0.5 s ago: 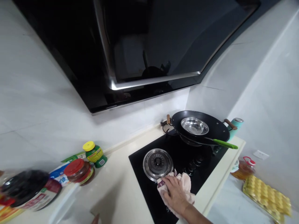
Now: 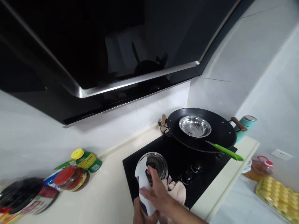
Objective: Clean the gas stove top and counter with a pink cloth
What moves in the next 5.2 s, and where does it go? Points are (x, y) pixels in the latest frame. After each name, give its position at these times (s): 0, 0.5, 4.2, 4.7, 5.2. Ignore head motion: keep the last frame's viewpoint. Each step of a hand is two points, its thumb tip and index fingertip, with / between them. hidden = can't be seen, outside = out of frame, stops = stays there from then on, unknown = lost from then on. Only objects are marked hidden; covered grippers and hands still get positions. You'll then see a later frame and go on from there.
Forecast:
white spray bottle: (145, 187) (162, 161) (129, 205) (141, 194) (156, 181)
left hand: (156, 208)/(146, 198) (167, 180)/(159, 173) (141, 210)/(131, 209) (151, 207)/(141, 202) (161, 196)/(151, 191)
right hand: (143, 191)/(148, 167) (152, 159)/(156, 148) unknown

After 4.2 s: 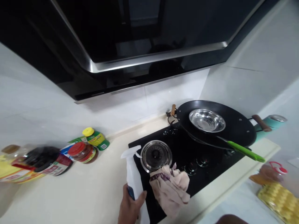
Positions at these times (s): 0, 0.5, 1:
white spray bottle: (134, 182) (145, 174) (156, 166)
left hand: (144, 188)/(134, 185) (153, 187)/(143, 181) (163, 179)/(154, 173)

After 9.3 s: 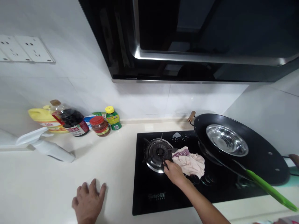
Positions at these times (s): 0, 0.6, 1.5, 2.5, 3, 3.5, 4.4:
pink cloth: (190, 162) (191, 161) (176, 175) (163, 186) (172, 187) (172, 188) (169, 187)
left hand: (102, 186)/(96, 181) (108, 181)/(105, 176) (151, 156)/(147, 159) (148, 160)/(147, 161) (150, 154)/(150, 153) unknown
right hand: (166, 167)/(163, 165) (181, 162)/(179, 155) (170, 160)/(170, 157) (159, 188)/(158, 176) (168, 192)/(167, 181) (169, 191)/(169, 181) (164, 192)/(166, 180)

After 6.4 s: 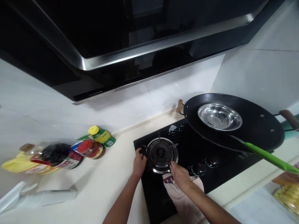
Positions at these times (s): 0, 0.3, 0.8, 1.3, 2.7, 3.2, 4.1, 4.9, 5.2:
black burner grate: (160, 152) (160, 153) (161, 153) (162, 153) (156, 163) (158, 165) (144, 182) (147, 184) (147, 184)
left hand: (143, 156)/(142, 149) (146, 154)/(144, 150) (152, 153)/(150, 152) (153, 153)/(151, 153) (142, 181)/(148, 181) (144, 183)/(148, 183) (140, 212)/(123, 197) (143, 209)/(145, 209) (143, 211)/(142, 213)
right hand: (172, 166)/(169, 168) (171, 166)/(169, 168) (172, 166)/(170, 168) (172, 167)/(170, 167) (176, 175)/(170, 169) (177, 180)/(172, 174) (163, 187)/(160, 185) (164, 188)/(162, 185) (163, 188)/(163, 184)

